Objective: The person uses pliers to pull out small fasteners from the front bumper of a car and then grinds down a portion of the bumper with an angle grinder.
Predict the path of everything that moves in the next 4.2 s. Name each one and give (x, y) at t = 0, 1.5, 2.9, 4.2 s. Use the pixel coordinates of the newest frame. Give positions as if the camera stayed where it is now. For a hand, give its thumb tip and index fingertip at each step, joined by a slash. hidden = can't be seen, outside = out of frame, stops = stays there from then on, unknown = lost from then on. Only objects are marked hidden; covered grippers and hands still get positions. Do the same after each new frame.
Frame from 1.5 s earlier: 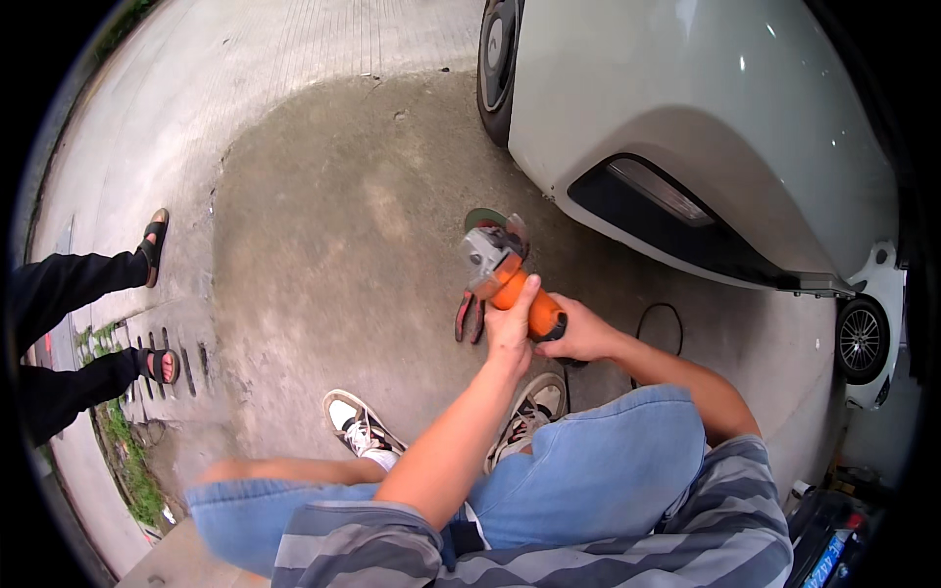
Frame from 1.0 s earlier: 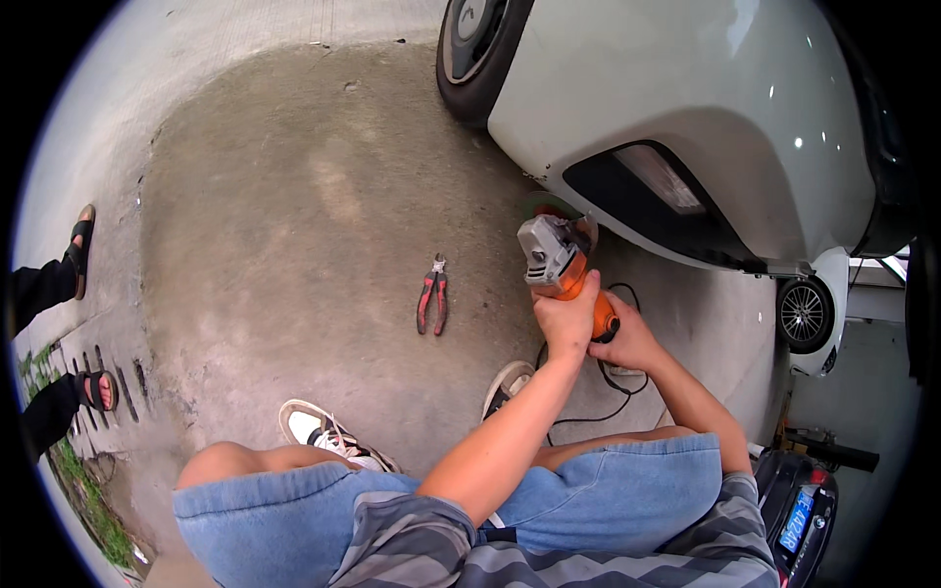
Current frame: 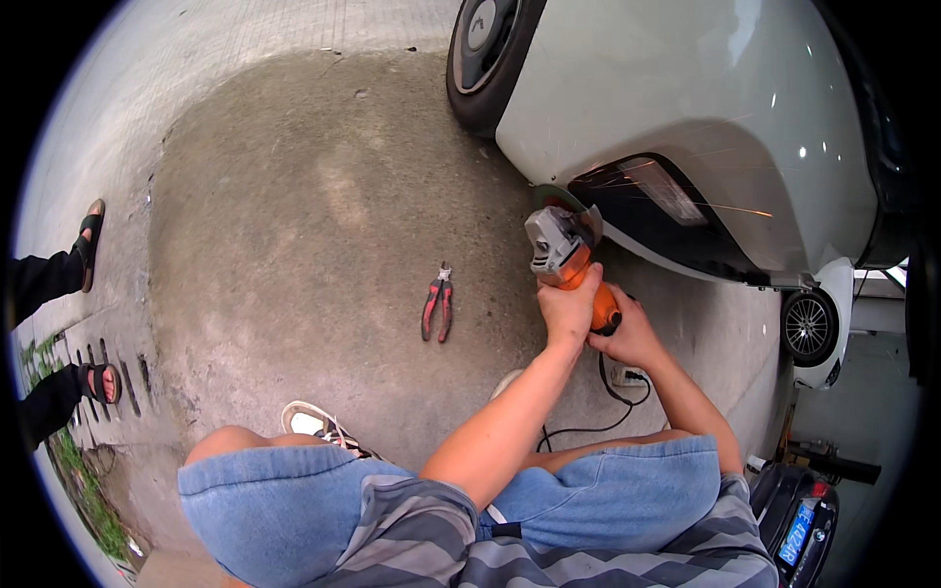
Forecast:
orange corded angle grinder: (575, 268) (568, 266) (551, 265) (546, 272)
left hand: (595, 266)/(571, 261) (588, 266)/(568, 263) (568, 266)/(556, 266) (561, 271)/(549, 272)
right hand: (588, 337)/(600, 283) (584, 334)/(599, 281) (561, 335)/(580, 284) (552, 344)/(575, 294)

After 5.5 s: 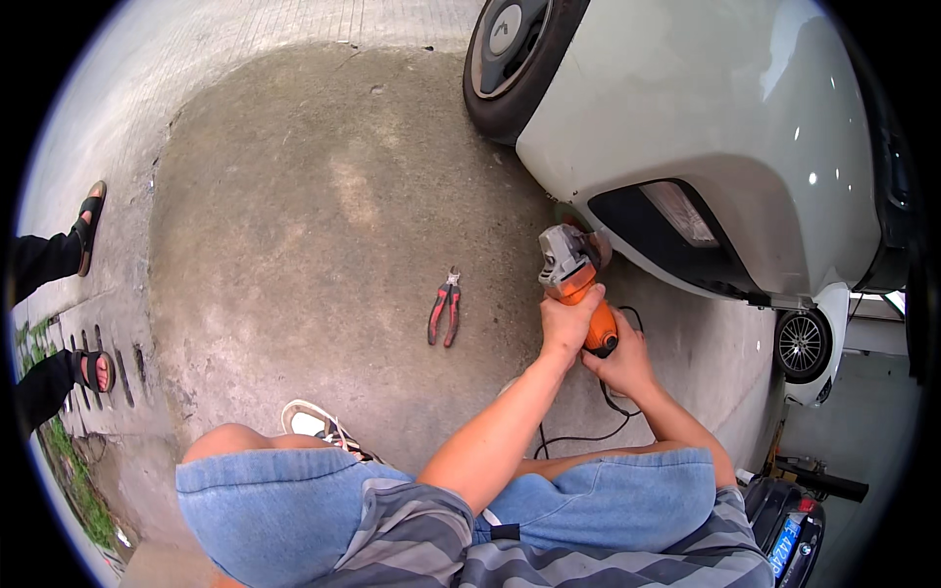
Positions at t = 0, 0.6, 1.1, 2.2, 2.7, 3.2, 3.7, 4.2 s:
orange corded angle grinder: (579, 284) (578, 284) (573, 284) (562, 285) (561, 287) (558, 284) (552, 280) (541, 284)
right hand: (585, 354)/(608, 307) (582, 357)/(605, 309) (579, 356)/(601, 309) (566, 356)/(590, 310) (563, 357)/(588, 311) (558, 355)/(585, 309) (555, 352)/(583, 306) (543, 357)/(568, 310)

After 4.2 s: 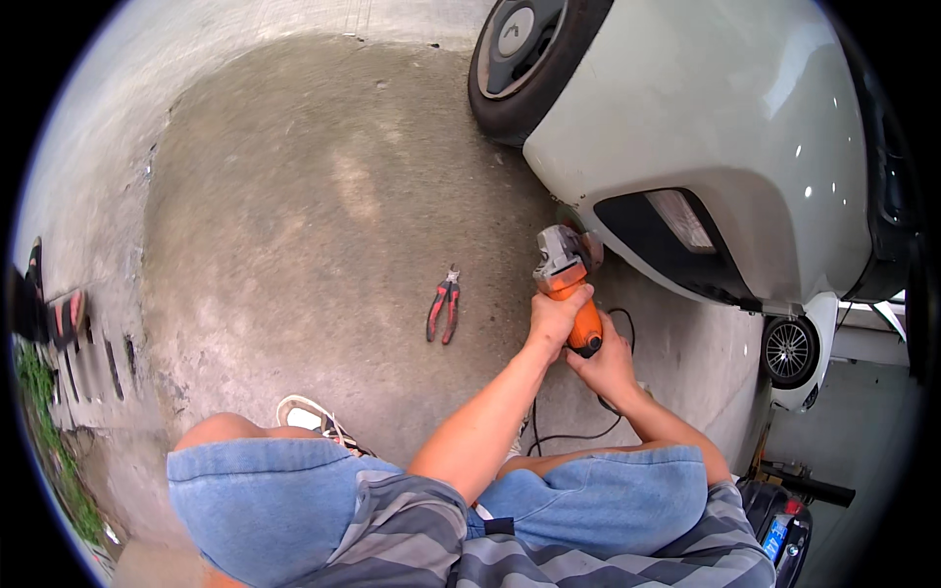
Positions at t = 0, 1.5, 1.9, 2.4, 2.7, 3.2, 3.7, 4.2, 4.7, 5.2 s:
orange corded angle grinder: (569, 284) (557, 283) (561, 285) (562, 284) (566, 289) (569, 290) (568, 294) (566, 288) (560, 298) (532, 296)
left hand: (586, 287)/(576, 286) (576, 288)/(566, 287) (578, 289)/(568, 287) (581, 288)/(570, 285) (585, 293)/(573, 291) (586, 294)/(575, 293) (587, 298)/(575, 296) (584, 293)/(571, 291) (577, 302)/(568, 299) (548, 300)/(538, 296)
right hand: (569, 353)/(593, 310) (554, 357)/(583, 314) (556, 356)/(585, 314) (559, 355)/(589, 313) (562, 361)/(591, 318) (563, 365)/(594, 321) (562, 366)/(591, 322) (558, 364)/(588, 321) (554, 373)/(589, 328) (523, 373)/(539, 343)

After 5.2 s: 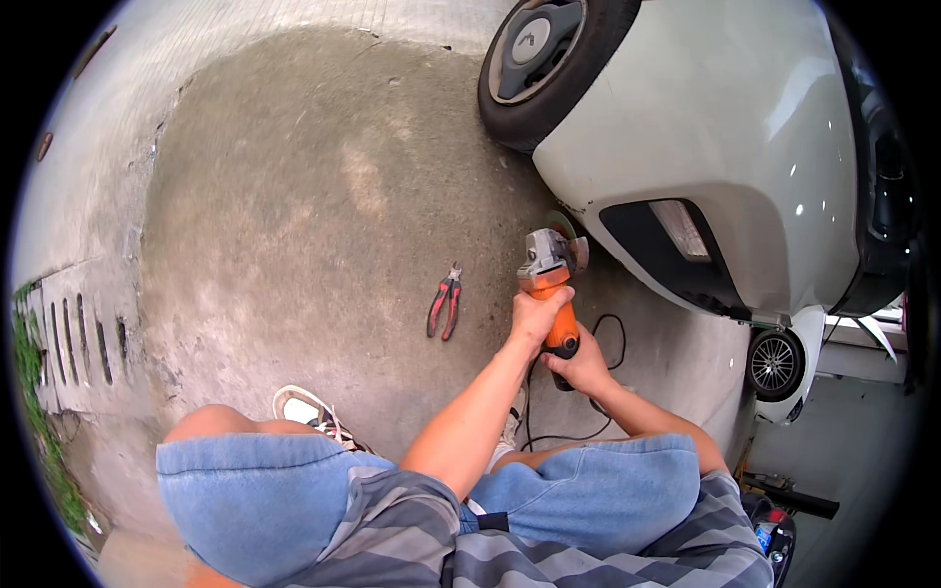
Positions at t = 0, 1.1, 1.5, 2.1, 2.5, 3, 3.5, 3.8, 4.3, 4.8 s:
orange corded angle grinder: (553, 287) (561, 273) (563, 270) (568, 272) (563, 265) (556, 270) (566, 265) (563, 269) stops
left hand: (569, 291)/(557, 287) (576, 276)/(568, 275) (579, 274)/(570, 273) (583, 274)/(576, 275) (578, 270)/(571, 271) (570, 273)/(564, 275) (578, 269)/(572, 271) (576, 272)/(570, 274) stops
right hand: (544, 359)/(557, 332) (552, 346)/(568, 318) (556, 344)/(572, 315) unknown

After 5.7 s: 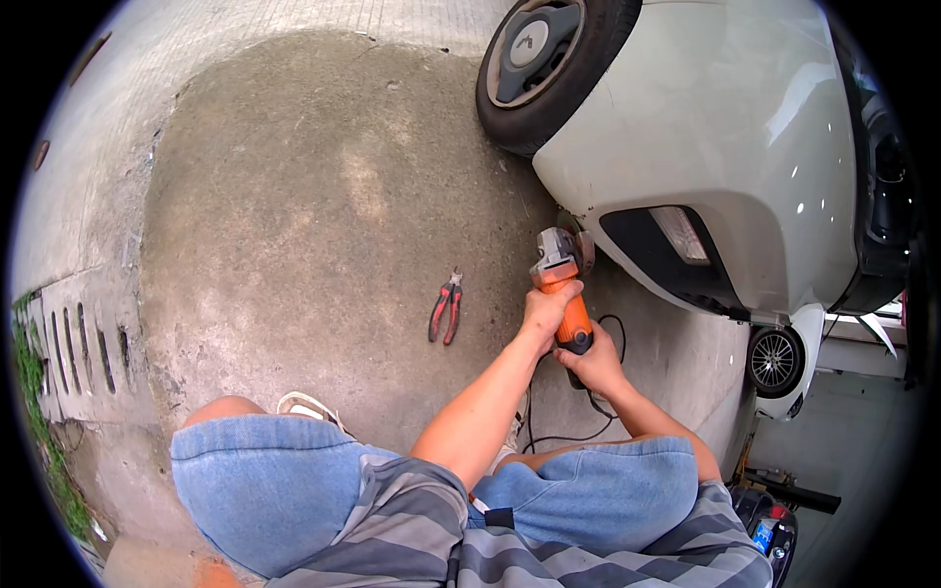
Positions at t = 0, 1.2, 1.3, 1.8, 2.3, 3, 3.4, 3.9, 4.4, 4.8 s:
orange corded angle grinder: (563, 282) (569, 284) (569, 286) (565, 291) (564, 294) (520, 279) (525, 244) stops
right hand: (558, 354)/(573, 325) (567, 358)/(584, 325) (568, 361)/(585, 328) (565, 365)/(580, 332) (565, 367)/(580, 334) (505, 334)/(523, 310) (514, 287)/(530, 266) (525, 281)/(542, 259) stops

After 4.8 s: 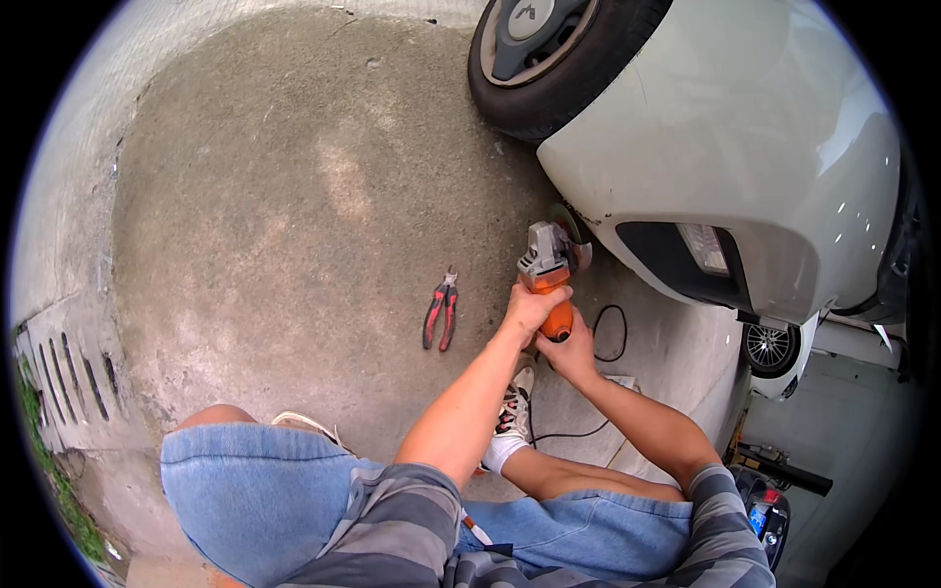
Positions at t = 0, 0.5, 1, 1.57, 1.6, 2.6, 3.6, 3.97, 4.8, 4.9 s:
orange corded angle grinder: (553, 282) (550, 276) (543, 276) (538, 277) (537, 277) (524, 281) (526, 284) (534, 279) (624, 308) (664, 315)
left hand: (566, 290)/(552, 276) (562, 284)/(548, 272) (557, 283)/(542, 271) (551, 283)/(537, 271) (549, 284)/(536, 271) (536, 291)/(526, 277) (539, 290)/(529, 282) (549, 285)/(540, 278) (627, 285)/(629, 291) (661, 289)/(662, 297)
right hand: (536, 334)/(560, 302) (530, 329)/(557, 297) (524, 328)/(551, 297) (520, 329)/(547, 299) (519, 329)/(546, 299) (506, 334)/(531, 310) (512, 337)/(536, 309) (523, 334)/(549, 304) (646, 358)/(624, 344) (689, 361)/(658, 351)

